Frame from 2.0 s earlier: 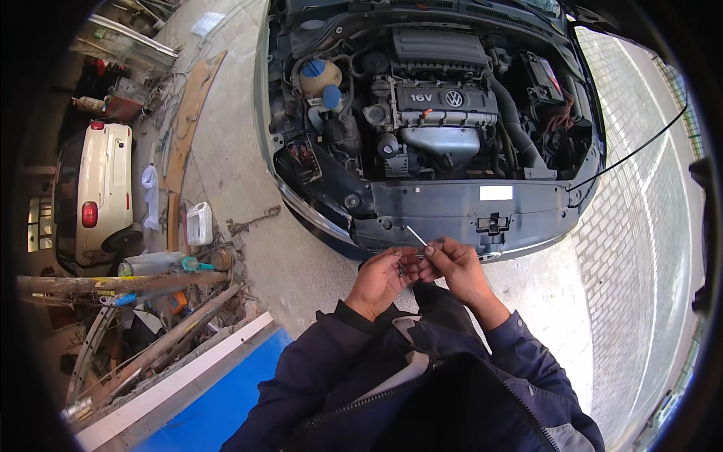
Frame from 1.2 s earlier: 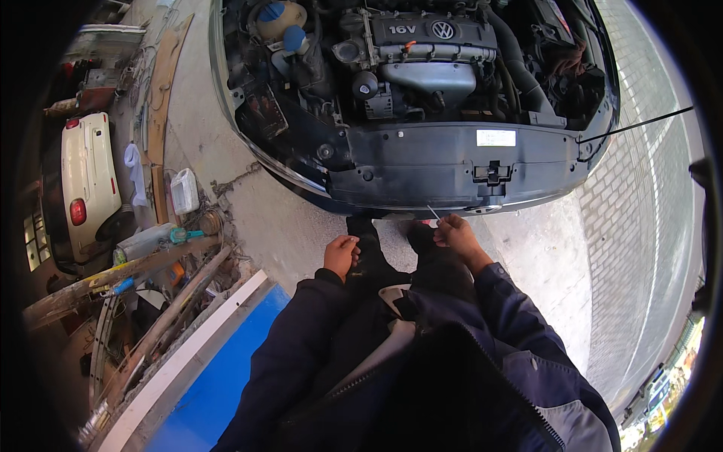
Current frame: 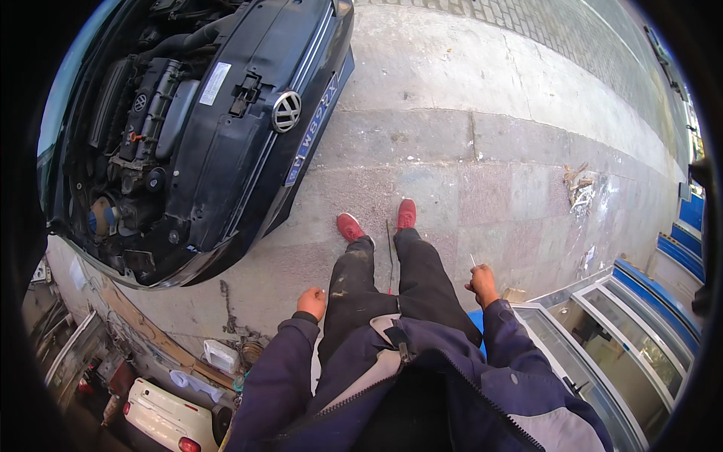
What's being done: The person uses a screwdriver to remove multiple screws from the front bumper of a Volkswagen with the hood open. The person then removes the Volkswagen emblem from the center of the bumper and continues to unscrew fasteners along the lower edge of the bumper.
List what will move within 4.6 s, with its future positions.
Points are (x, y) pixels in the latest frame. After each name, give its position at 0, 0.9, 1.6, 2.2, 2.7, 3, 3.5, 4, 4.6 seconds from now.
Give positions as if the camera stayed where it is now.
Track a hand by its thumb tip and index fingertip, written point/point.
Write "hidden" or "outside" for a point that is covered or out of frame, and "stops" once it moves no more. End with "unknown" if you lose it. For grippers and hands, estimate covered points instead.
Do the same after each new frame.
screwdriver with silver shaft: (476, 267) (442, 210) (421, 221) (377, 227) (369, 155) (391, 129) (301, 124) (259, 124) (300, 121)
small silver screw: hidden hidden hidden (366, 236) (285, 254) (290, 291) (292, 294) (288, 287) (287, 275)
left hand: (324, 291)/(322, 294) (343, 256)/(342, 256) (368, 252)/(364, 253) (364, 233)/(371, 225) (285, 253)/(294, 256) (289, 289)/(298, 292) (292, 293)/(301, 294) (287, 287)/(294, 287) (288, 274)/(295, 277)
right hand: (471, 267)/(471, 267) (435, 207)/(437, 211) (417, 222)/(420, 227) (373, 229)/(381, 237) (372, 154)/(369, 163) (387, 129)/(383, 135) (301, 123)/(301, 131) (257, 126)/(259, 136) (298, 121)/(301, 128)

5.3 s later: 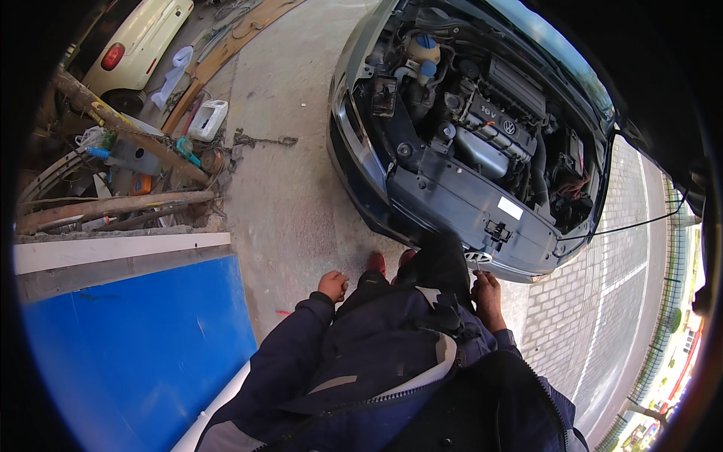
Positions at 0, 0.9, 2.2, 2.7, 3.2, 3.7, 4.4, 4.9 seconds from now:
screwdriver with silver shaft: (478, 273) (452, 260) (415, 324) (419, 322) (417, 326) (402, 328) (410, 259) (443, 226)
small silver screw: hidden hidden hidden hidden hidden hidden (403, 245) (417, 212)
left hand: (345, 274)/(345, 279) (365, 268)/(369, 270) (403, 317)/(404, 322) (405, 316)/(406, 321) (405, 320)/(405, 324) (392, 321)/(395, 326) (405, 246)/(410, 254) (415, 213)/(419, 210)
right hand: (478, 272)/(473, 274) (452, 260)/(448, 265) (409, 256)/(420, 248) (412, 241)/(424, 233) (410, 240)/(421, 230) (399, 252)/(409, 246) (413, 259)/(411, 267) (446, 229)/(443, 228)

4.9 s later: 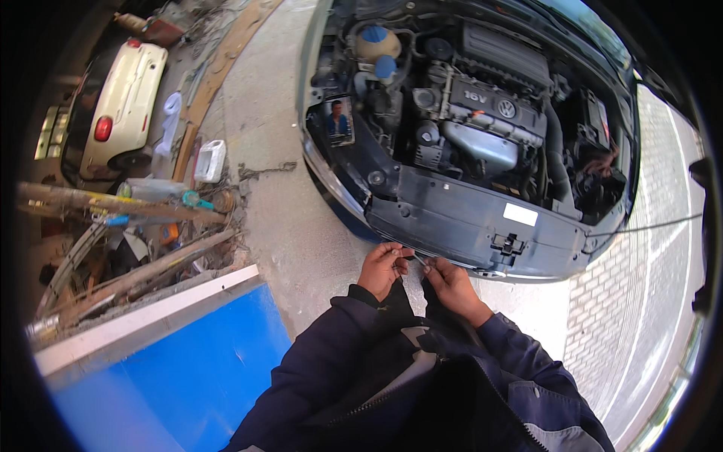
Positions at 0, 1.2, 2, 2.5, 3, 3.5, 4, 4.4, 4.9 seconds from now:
screwdriver with silver shaft: (426, 266) (479, 318) (497, 315) (492, 301) (491, 292) (490, 285) (484, 259) (480, 250) (481, 246)
small silver screw: (398, 251) (467, 298) (488, 293) (485, 277) (481, 270) (483, 266) (480, 244) (477, 240) (475, 240)
left hand: (396, 252)/(400, 248) (464, 296)/(467, 299) (486, 294)/(488, 297) (485, 275)/(485, 280) (481, 267)/(484, 272) (483, 264)/(486, 268) (480, 243)/(479, 247) (473, 239)/(476, 239) (473, 237)/(476, 241)
right hand: (429, 270)/(428, 267) (481, 322)/(479, 324) (498, 321)/(494, 323) (494, 307)/(492, 315) (494, 298)/(490, 303) (492, 288)/(489, 296) (488, 260)/(480, 265) (482, 247)/(475, 254) (483, 245)/(477, 251)

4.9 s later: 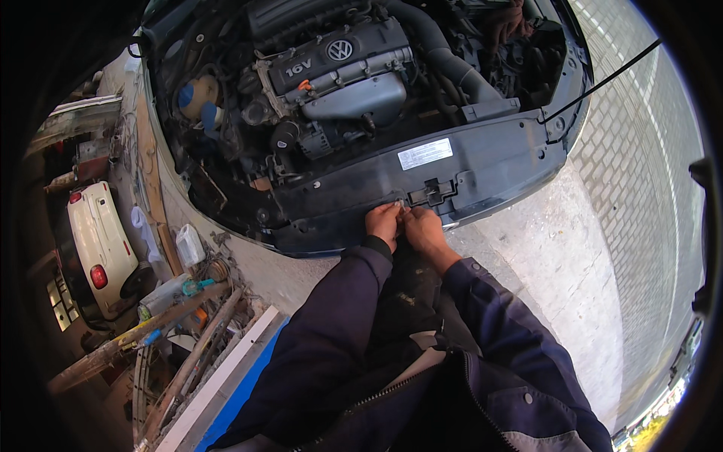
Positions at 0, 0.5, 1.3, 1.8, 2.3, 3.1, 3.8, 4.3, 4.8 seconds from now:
right hand: (406, 209)/(408, 216) (402, 210)/(395, 213) (407, 211)/(400, 227) (416, 234)/(420, 229) (406, 224)/(407, 235) (384, 230)/(390, 224) (419, 218)/(403, 231) (409, 240)/(424, 236) (411, 226)/(413, 240)

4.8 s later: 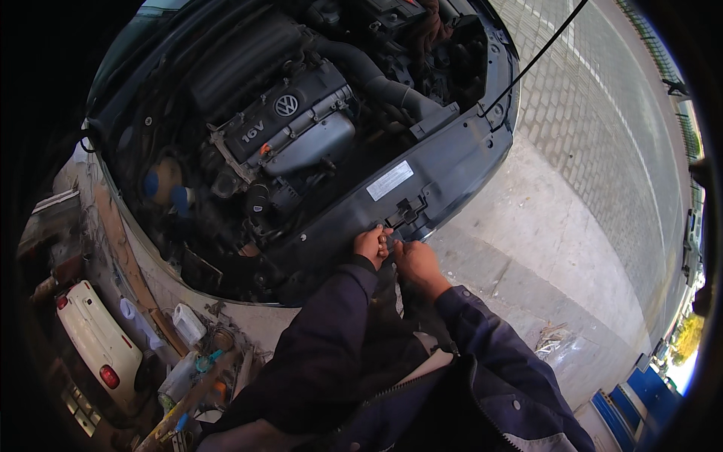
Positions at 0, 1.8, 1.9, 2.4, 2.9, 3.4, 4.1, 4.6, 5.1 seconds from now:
right hand: (396, 246)/(401, 257) (406, 251)/(415, 251) (404, 252)/(416, 253) (401, 239)/(401, 252) (405, 251)/(407, 245) (402, 239)/(389, 252) (408, 248)/(419, 244) (398, 249)/(409, 255) (396, 235)/(391, 255)

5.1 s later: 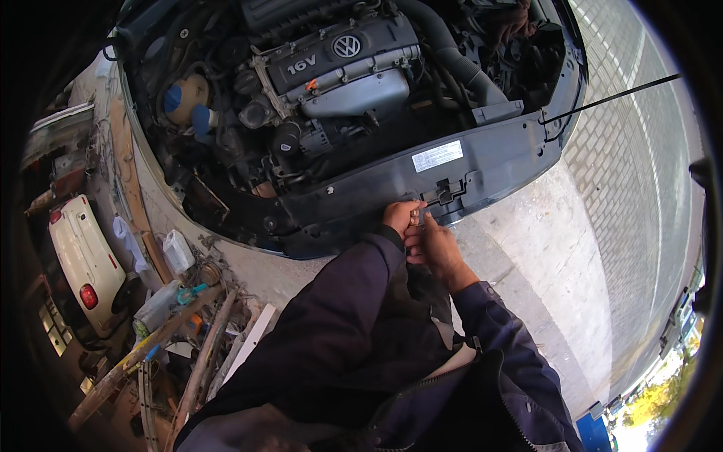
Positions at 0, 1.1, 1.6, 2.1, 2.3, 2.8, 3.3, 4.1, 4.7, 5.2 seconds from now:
screwdriver with silver shaft: (426, 215) (425, 211) (437, 225) (526, 249) (556, 243) (558, 235) (549, 224) (525, 231) (521, 225) (518, 223)
small silver screw: hidden hidden hidden hidden (431, 250) (448, 243) (472, 230) (494, 218) (492, 214) (491, 214)
left hand: (416, 199)/(423, 204) (418, 199)/(426, 204) (405, 205)/(413, 211) (402, 237)/(404, 237) (430, 248)/(435, 254) (447, 240)/(453, 244) (469, 234)/(471, 229) (486, 219)/(489, 216) (484, 215)/(487, 214) (481, 215)/(485, 213)
right hand: (427, 214)/(416, 232) (426, 210)/(423, 238) (445, 225)/(440, 250) (527, 248)/(520, 261) (556, 245)/(548, 256) (561, 236)/(551, 240) (554, 228)/(548, 227) (532, 237)/(532, 235) (528, 229)/(528, 228) (524, 226)/(525, 226)

